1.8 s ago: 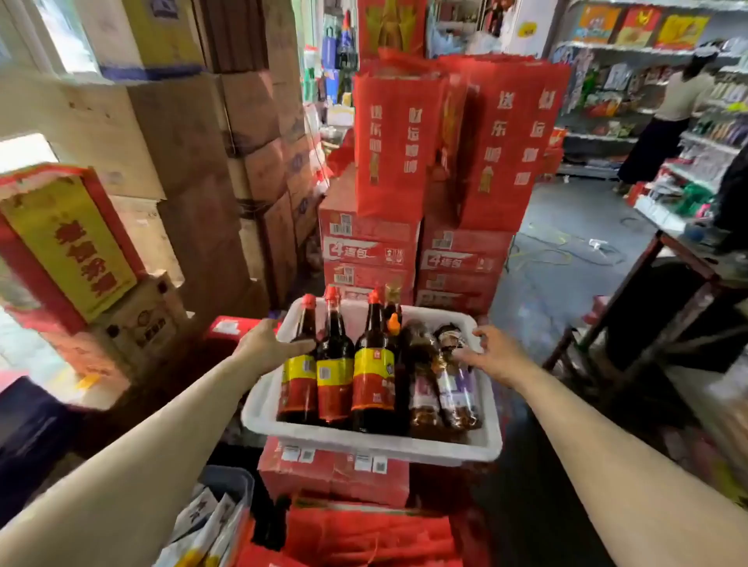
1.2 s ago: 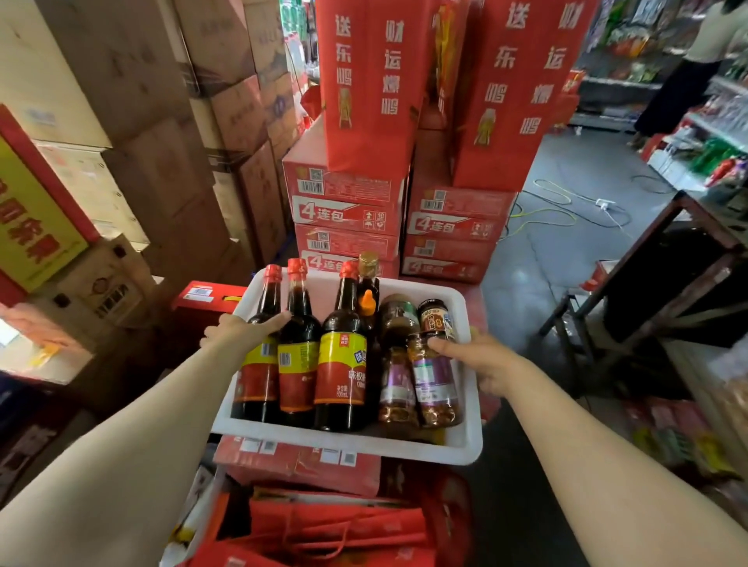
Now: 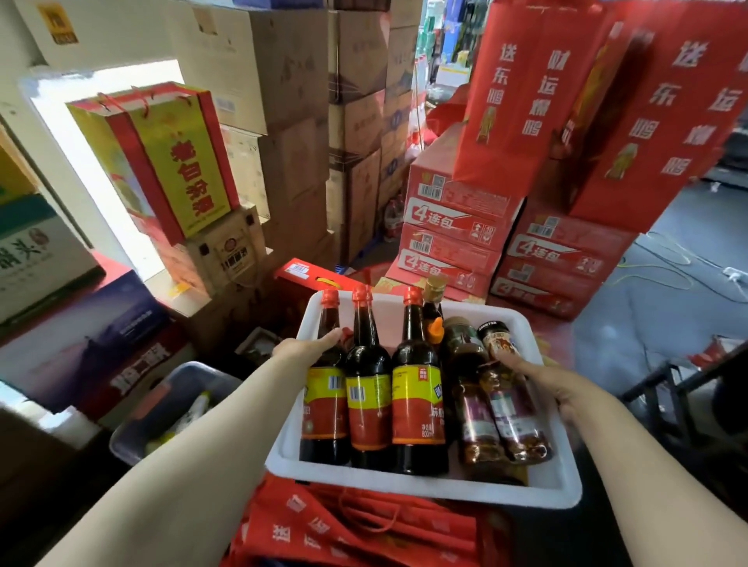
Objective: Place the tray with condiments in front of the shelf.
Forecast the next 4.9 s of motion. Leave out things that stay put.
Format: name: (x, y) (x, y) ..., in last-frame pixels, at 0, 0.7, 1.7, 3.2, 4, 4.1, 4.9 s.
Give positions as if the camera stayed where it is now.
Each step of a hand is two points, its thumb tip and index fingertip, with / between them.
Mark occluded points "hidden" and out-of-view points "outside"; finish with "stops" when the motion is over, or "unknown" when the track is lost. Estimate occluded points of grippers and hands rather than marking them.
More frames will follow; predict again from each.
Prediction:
white tray of sauce bottles and jars: (421, 397) outside hidden hidden hidden hidden hidden
left hand: (343, 327)/(294, 351) (61, 522)/outside unknown
right hand: (494, 352)/(506, 356) (283, 553)/(336, 530) unknown

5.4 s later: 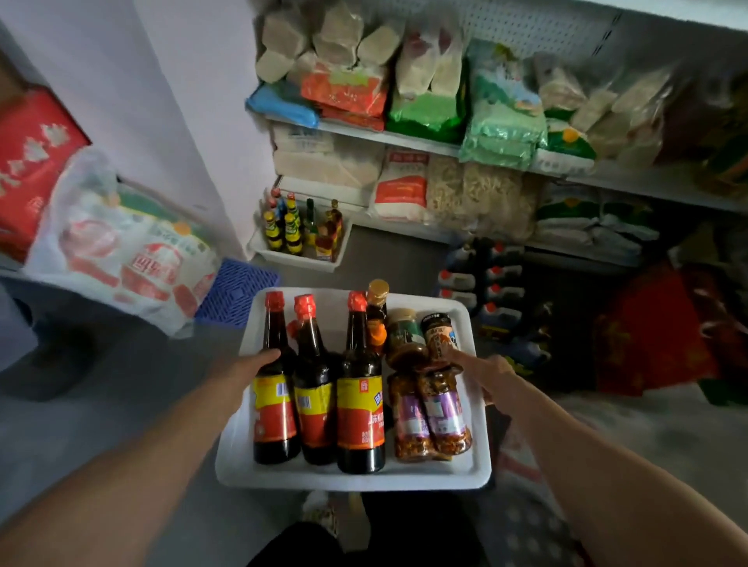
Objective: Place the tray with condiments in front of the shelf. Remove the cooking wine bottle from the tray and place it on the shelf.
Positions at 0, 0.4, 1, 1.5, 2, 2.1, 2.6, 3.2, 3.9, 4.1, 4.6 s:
white tray of sauce bottles and jars: (355, 392) (365, 273) (378, 226) (391, 238) (394, 249) (395, 251) (391, 251) (386, 259) (388, 254) stops
left hand: (286, 348)/(265, 355) (311, 236)/(292, 251) (341, 195)/(328, 207) (357, 218)/(348, 223) (364, 229)/(354, 236) (364, 230)/(353, 238) (361, 231)/(350, 240) (358, 238)/(348, 245) (358, 234)/(357, 238) (358, 216)/(357, 217) (320, 229)/(317, 223)
right hand: (441, 352)/(466, 372) (429, 248)/(445, 269) (430, 214)/(441, 233) (429, 225)/(438, 238) (426, 235)/(438, 250) (425, 233)/(438, 252) (425, 229)/(433, 248) (421, 242)/(429, 264) (417, 227)/(423, 237) (388, 205)/(392, 207) (332, 229)/(333, 232)

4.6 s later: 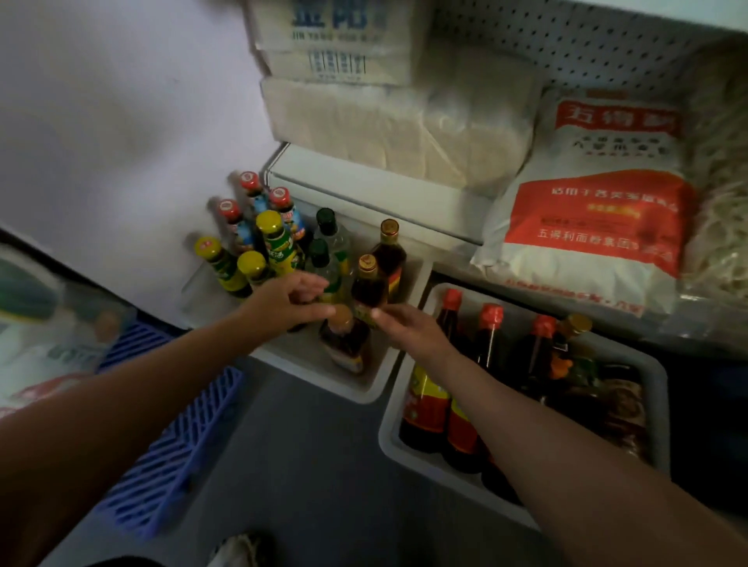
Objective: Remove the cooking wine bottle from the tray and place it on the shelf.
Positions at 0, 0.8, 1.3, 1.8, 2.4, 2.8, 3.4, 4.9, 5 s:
wide cooking wine bottle with yellow and blue label: (345, 340) (342, 347) (336, 316) (331, 262) (309, 143) hidden hidden hidden hidden
left hand: (332, 314)/(329, 286) (351, 335)/(353, 308) (330, 261)/(336, 244) (313, 161)/(319, 183) (304, 48)/(302, 67) unknown
right hand: (372, 311)/(374, 310) (341, 357)/(359, 322) (359, 344)/(363, 296) (355, 287)/(354, 263) (347, 188)/(333, 176) unknown

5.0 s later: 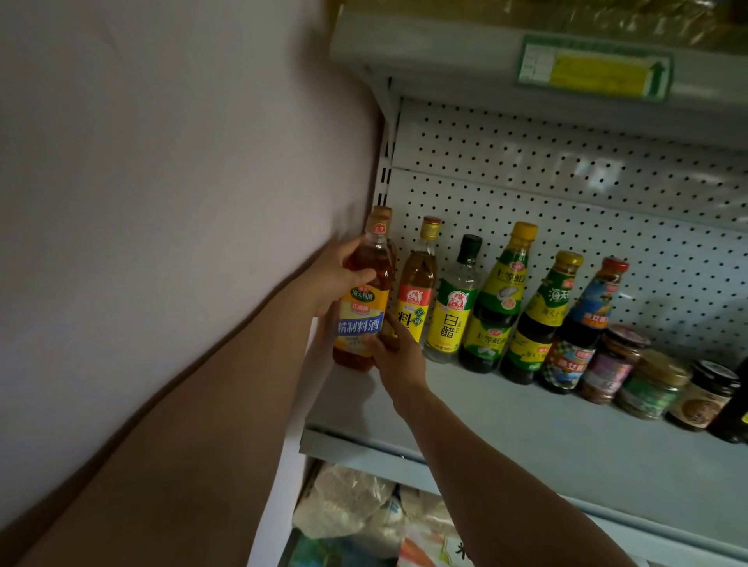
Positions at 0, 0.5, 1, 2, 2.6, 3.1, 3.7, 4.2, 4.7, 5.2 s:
wide cooking wine bottle with yellow and blue label: (363, 302) (364, 301) (364, 297) (371, 277) (372, 276) (371, 275) (368, 286) (368, 286) (368, 286) hidden
left hand: (373, 279)/(376, 245) (384, 265)/(381, 235) (387, 258)/(382, 240) (393, 241)/(388, 226) (390, 241)/(387, 226) (389, 242)/(382, 230) (386, 399)/(361, 374) outside outside outside
right hand: (365, 333)/(378, 308) (367, 323)/(370, 304) (375, 326)/(376, 313) (377, 304)/(378, 297) (375, 306)/(378, 297) (373, 312)/(375, 302) (428, 434)/(450, 401) outside outside outside

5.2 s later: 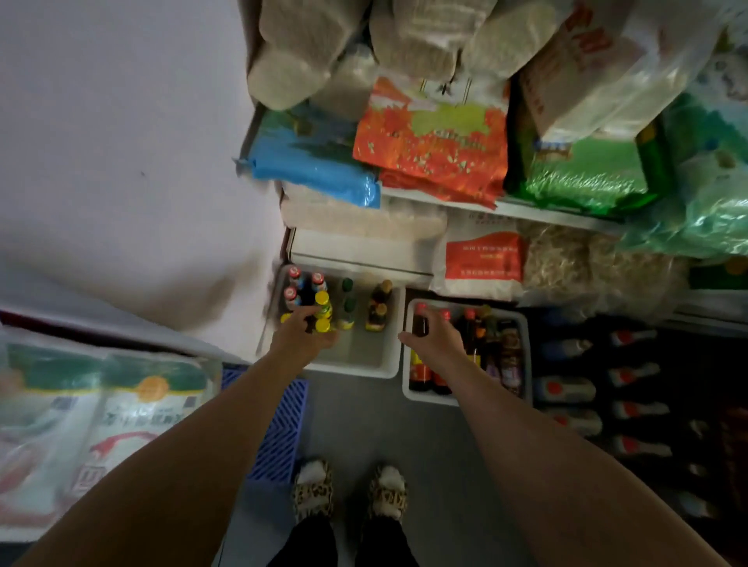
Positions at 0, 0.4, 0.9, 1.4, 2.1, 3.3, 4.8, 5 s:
slim cooking wine bottle with yellow and red label: (376, 314) (376, 314) (379, 319) (384, 327) (411, 312) (423, 312) (485, 311) (554, 265)
slim cooking wine bottle with yellow and red label: (381, 295) (381, 295) (381, 295) (381, 295) (381, 295) (381, 299) (425, 302) (469, 247)
left hand: (340, 335)/(323, 313) (370, 331)/(362, 318) (386, 315)/(382, 304) (392, 311)/(391, 305) (388, 293)/(388, 288) (390, 308)/(376, 287) (437, 296)/(426, 292) (489, 235)/(464, 228)
right hand: (399, 331)/(419, 308) (393, 330)/(402, 320) (392, 325)/(399, 313) (387, 349)/(393, 325) (406, 341)/(405, 327) (418, 333)/(416, 323) (472, 349)/(460, 334) (541, 331)/(516, 305)

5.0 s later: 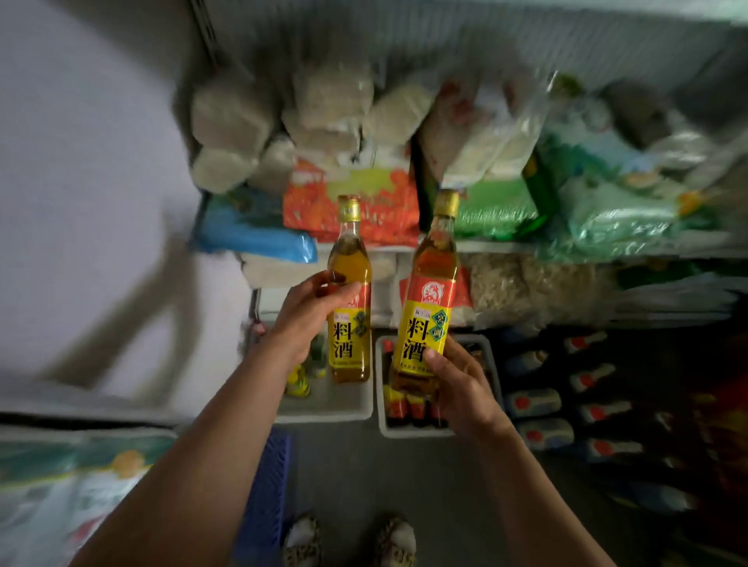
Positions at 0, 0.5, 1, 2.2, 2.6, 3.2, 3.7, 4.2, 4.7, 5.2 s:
slim cooking wine bottle with yellow and red label: (428, 299) outside outside outside outside outside outside outside outside outside
slim cooking wine bottle with yellow and red label: (349, 297) outside outside outside outside stops
left hand: (364, 286)/(357, 281) outside outside outside outside outside outside outside outside outside
right hand: (421, 352)/(411, 335) (435, 18)/(407, 31) outside outside outside outside outside outside outside outside

